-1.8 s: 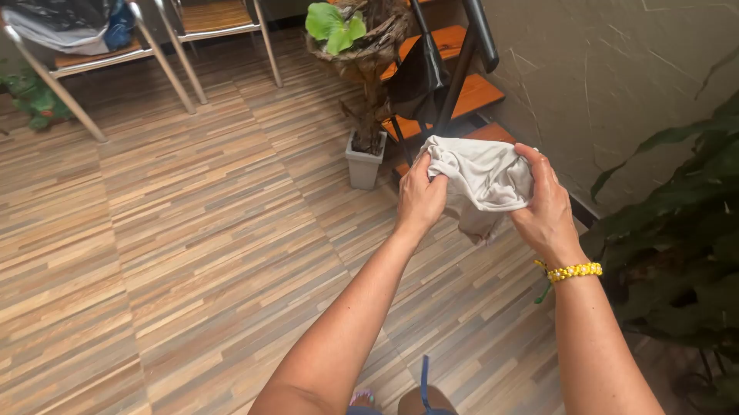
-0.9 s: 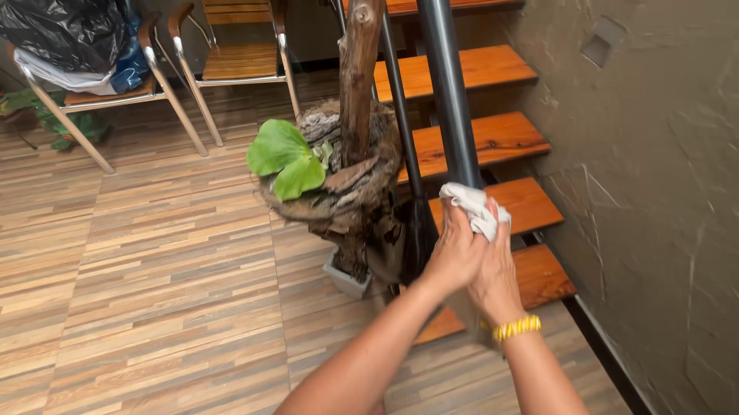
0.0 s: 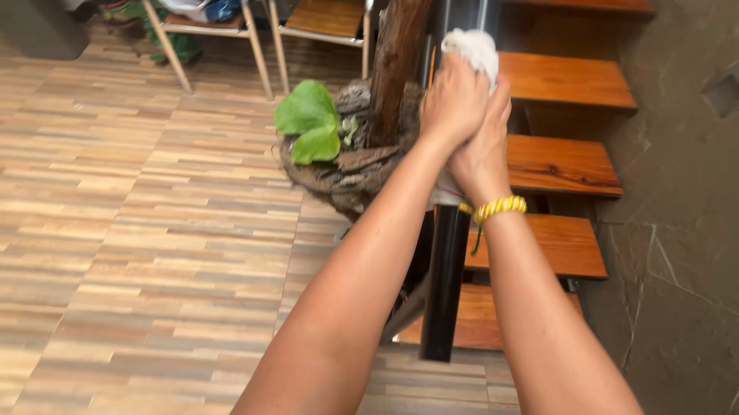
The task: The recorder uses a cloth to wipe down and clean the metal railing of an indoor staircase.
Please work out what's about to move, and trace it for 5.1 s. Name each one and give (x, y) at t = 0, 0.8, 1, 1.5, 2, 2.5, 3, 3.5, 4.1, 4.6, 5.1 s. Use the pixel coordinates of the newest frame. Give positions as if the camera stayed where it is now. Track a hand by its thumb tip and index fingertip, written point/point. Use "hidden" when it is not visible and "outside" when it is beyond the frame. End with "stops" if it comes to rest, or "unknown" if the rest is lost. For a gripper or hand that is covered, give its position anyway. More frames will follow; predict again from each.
white cleaning cloth: (471, 54) (434, 99) (421, 36) outside (426, 42) outside outside outside outside outside outside
left hand: (480, 70)/(458, 69) (438, 116)/(420, 94) (442, 53)/(403, 34) outside (434, 47)/(430, 24) outside outside outside outside outside outside
right hand: (434, 117)/(498, 71) (399, 174)/(459, 111) (392, 112)/(445, 55) outside (413, 90)/(429, 44) outside outside outside outside outside outside

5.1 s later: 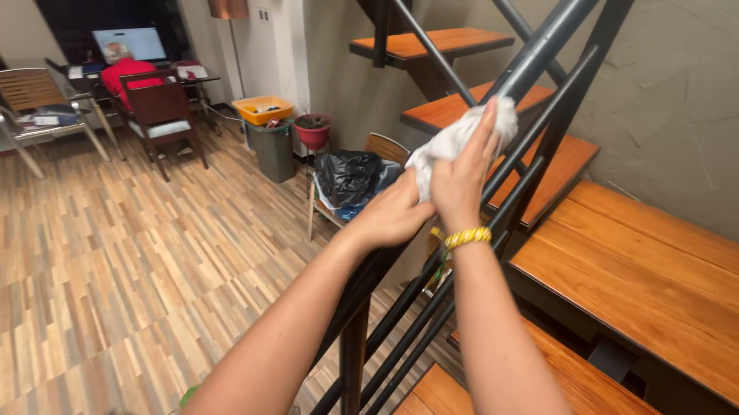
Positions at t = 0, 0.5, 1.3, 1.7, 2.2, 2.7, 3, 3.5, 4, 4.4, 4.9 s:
white cleaning cloth: (453, 141) (504, 53) (504, 59) (485, 99) (499, 76) (450, 137) (449, 143) (532, 61) (554, 46) (536, 72) (441, 174)
left hand: (433, 203)/(427, 159) (504, 102)/(500, 75) (495, 115)/(479, 84) (469, 174)/(448, 141) (509, 129)/(505, 116) (444, 189)/(438, 145) (438, 199)/(432, 158) (533, 107)/(523, 79) (556, 76)/(566, 64) (522, 118)/(517, 91) (447, 225)/(449, 190)
right hand: (448, 152)/(494, 96) (524, 38)/outside (520, 83)/(538, 23) (485, 116)/(512, 61) (519, 70)/(520, 39) (454, 143)/(469, 103) (442, 146)/(463, 110) (546, 54)/(559, 20) (568, 42)/(580, 9) (530, 76)/(567, 46) (453, 214)/(465, 195)

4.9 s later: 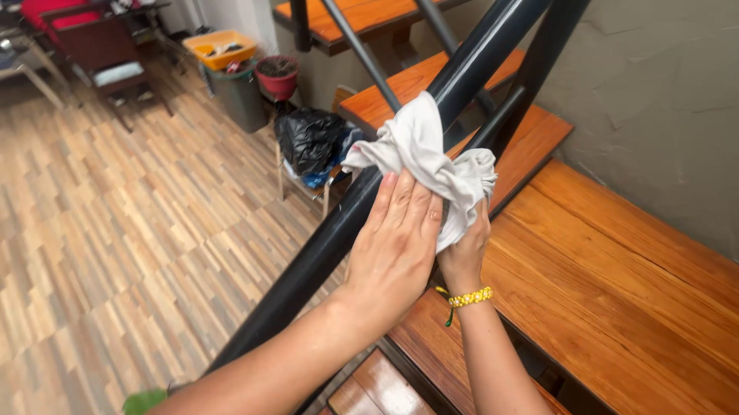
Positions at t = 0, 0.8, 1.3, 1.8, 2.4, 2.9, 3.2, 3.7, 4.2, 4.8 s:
white cleaning cloth: (425, 156) (418, 140) (398, 229) (459, 177) (385, 277) (391, 268) (381, 281) (323, 352) (279, 405) (311, 356)
left hand: (427, 235)/(432, 187) (459, 148)/(449, 128) (411, 250)/(398, 225) (481, 185)/(459, 171) (407, 285)/(392, 265) (406, 286)/(389, 275) (391, 306)/(372, 294) (335, 373)/(316, 359) (279, 402)/(276, 390) (311, 367)/(311, 341)
right hand: (441, 204)/(457, 178) (481, 100)/(484, 111) (422, 194)/(431, 186) (501, 125)/(489, 124) (414, 242)/(416, 232) (418, 230)/(420, 222) (408, 242)/(406, 233) (352, 310)/(351, 300) (292, 375)/(299, 348) (333, 324)/(343, 309)

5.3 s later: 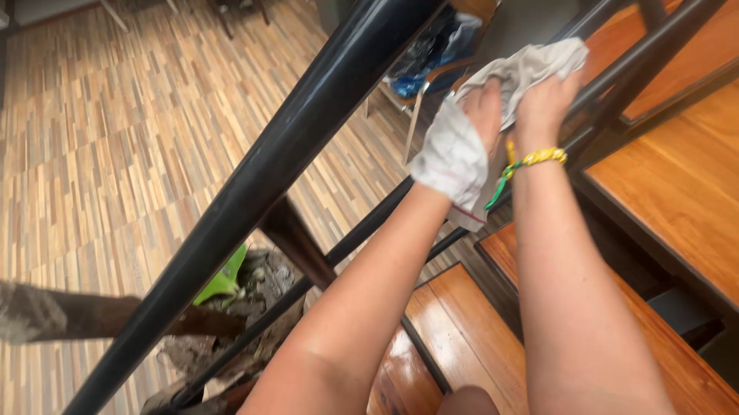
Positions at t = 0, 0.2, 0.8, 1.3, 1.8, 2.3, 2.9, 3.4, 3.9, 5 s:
white cleaning cloth: (491, 98) (442, 141) (366, 251) (342, 196) (314, 151) (286, 76) (294, 151) (295, 228) (346, 271) (525, 60)
left hand: (492, 109)/(493, 80) (437, 159)/(438, 134) (356, 262)/(355, 231) (335, 220)/(297, 194) (303, 178)/(293, 151) (295, 118)/(283, 89) (304, 168)/(284, 151) (329, 229)/(307, 220) (373, 273)/(362, 257) (518, 103)/(512, 103)
right hand: (543, 59)/(553, 44) (475, 119)/(499, 102) (394, 229)/(400, 211) (353, 183)/(334, 167) (336, 138)/(319, 113) (306, 61)/(287, 28) (329, 137)/(303, 94) (315, 210)/(312, 172) (370, 254)/(356, 229) (547, 44)/(552, 18)

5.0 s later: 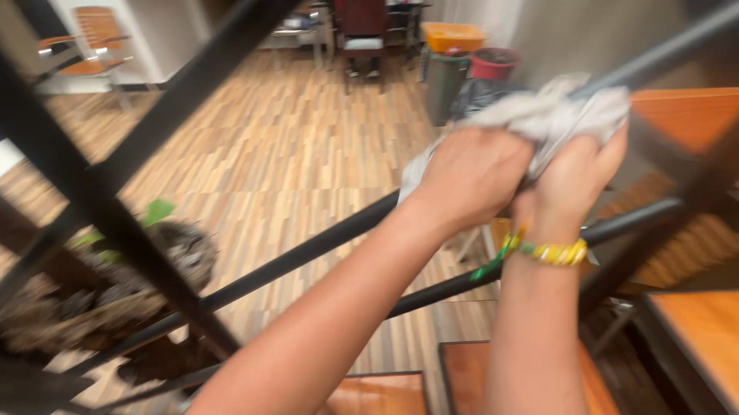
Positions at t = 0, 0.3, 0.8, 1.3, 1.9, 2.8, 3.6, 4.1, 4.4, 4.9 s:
white cleaning cloth: (543, 121) (713, 27) (597, 101) (455, 179) (325, 255) (492, 306) (599, 236) (477, 272) (424, 296) (360, 324)
left hand: (519, 169)/(511, 168) (692, 78)/(686, 75) (551, 146)/(546, 147) (423, 215)/(417, 215) (319, 279)/(316, 263) (441, 327)/(448, 288) (580, 272)/(580, 267) (450, 298)/(452, 287) (409, 320)/(411, 300) (349, 345)/(354, 331)
right hand: (583, 114)/(592, 81) outside (720, 72)/(662, 39) (511, 170)/(487, 143) (368, 237)/(365, 214) (540, 277)/(512, 259) (697, 199)/(674, 189) (545, 245)/(531, 228) (476, 276)/(459, 273) (396, 309)/(396, 304)

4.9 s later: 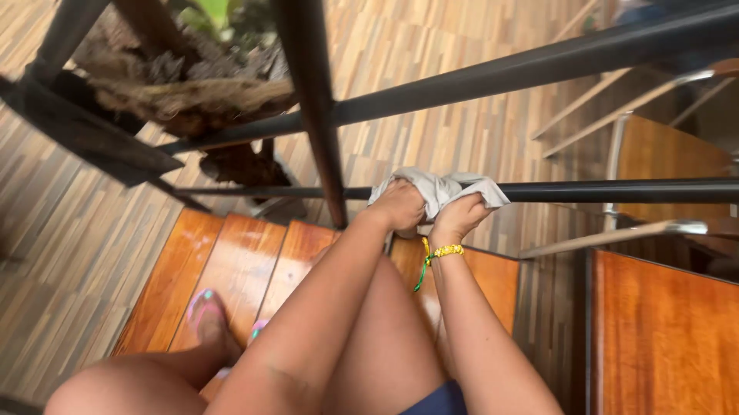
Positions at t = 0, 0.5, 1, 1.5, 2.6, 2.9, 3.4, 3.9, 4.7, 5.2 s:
white cleaning cloth: (439, 190) (373, 196) (352, 119) (334, 132) (320, 68) (311, 93) (363, 132) (308, 141) (313, 131) (319, 172)
left hand: (422, 206)/(428, 195) (388, 212)/(390, 203) (342, 124)/(341, 113) (323, 122)/(328, 113) (352, 109)/(347, 89) (349, 117)/(349, 105) (332, 150)/(336, 140) (301, 148)/(308, 145) (334, 133)/(345, 122) (322, 175)/(326, 170)
right hand: (484, 187)/(483, 182) (415, 191)/(404, 188) (413, 118)/(402, 106) (345, 142)/(343, 128) (328, 84)/(338, 32) (329, 107)/(330, 57) (378, 135)/(369, 115) (318, 98)/(276, 54) (326, 112)/(305, 85) (335, 180)/(321, 158)

